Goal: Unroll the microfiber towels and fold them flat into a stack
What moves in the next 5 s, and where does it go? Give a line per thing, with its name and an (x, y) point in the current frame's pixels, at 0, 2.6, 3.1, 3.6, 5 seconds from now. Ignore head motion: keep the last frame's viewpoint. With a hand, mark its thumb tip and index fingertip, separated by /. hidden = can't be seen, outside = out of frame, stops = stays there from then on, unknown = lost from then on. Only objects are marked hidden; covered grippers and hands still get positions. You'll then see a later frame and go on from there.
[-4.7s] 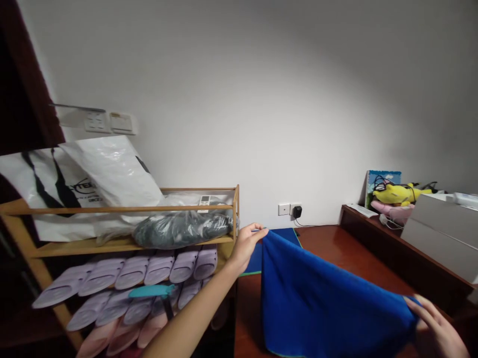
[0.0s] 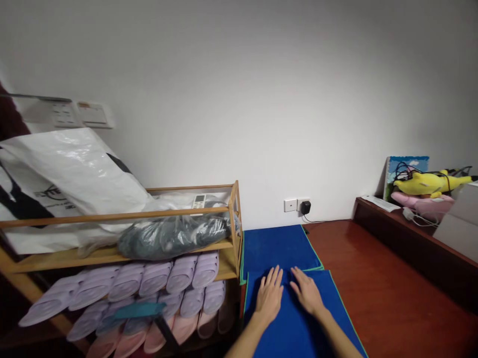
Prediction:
blue microfiber towel with green trim: (297, 320) (299, 342) (296, 346) (288, 301) hidden
stack of folded blue towels: (279, 248) (279, 248) (279, 248) (272, 246) (311, 350)
left hand: (278, 286)/(279, 270) outside (242, 344)/(244, 339) (264, 283)/(259, 269) unknown
right hand: (294, 282)/(293, 268) outside (356, 333)/(358, 326) (308, 280)/(310, 267) unknown

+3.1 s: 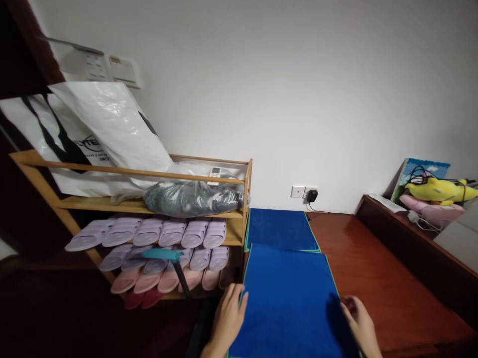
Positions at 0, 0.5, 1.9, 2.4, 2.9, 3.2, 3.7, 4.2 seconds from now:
blue microfiber towel with green trim: (290, 303) (285, 271) hidden (325, 320) (309, 282) (308, 272) (296, 260) (287, 249)
stack of folded blue towels: (281, 230) (280, 225) (325, 284) (325, 284) (325, 284) hidden hidden hidden
left hand: (246, 292)/(247, 290) (266, 253)/(262, 241) unknown
right hand: (342, 303)/(345, 299) (304, 258)/(307, 248) unknown

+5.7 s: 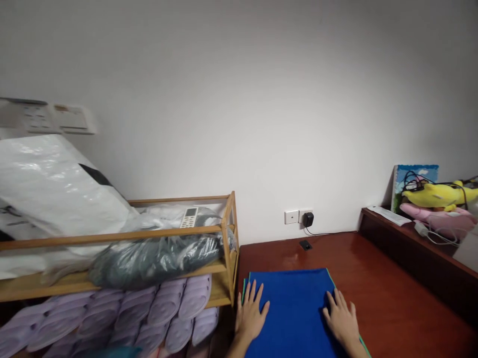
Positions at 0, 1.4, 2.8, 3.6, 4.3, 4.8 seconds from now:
blue microfiber towel with green trim: (293, 315) (298, 334) (281, 311) (291, 330) (298, 355) (300, 334)
left hand: (267, 303)/(262, 284) (261, 323)/(255, 302) unknown
right hand: (326, 311)/(328, 295) outside (310, 300)/(313, 283) (333, 315)/(338, 310) outside/(329, 355) outside/(326, 338)

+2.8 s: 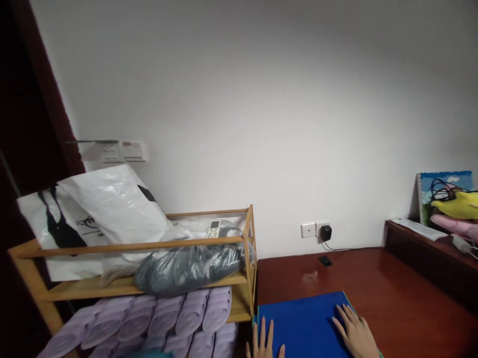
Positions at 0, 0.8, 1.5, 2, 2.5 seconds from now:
blue microfiber towel with green trim: (305, 330) (317, 352) outside (326, 354) (315, 321)
right hand: (336, 319)/(337, 301) (363, 339)/(369, 334) outside outside outside/(343, 345)

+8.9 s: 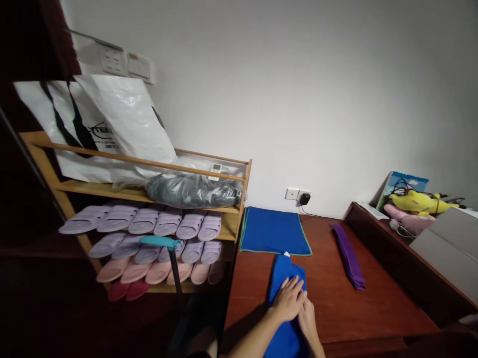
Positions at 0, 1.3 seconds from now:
left hand: (306, 292)/(307, 280) (315, 312)/(312, 289)

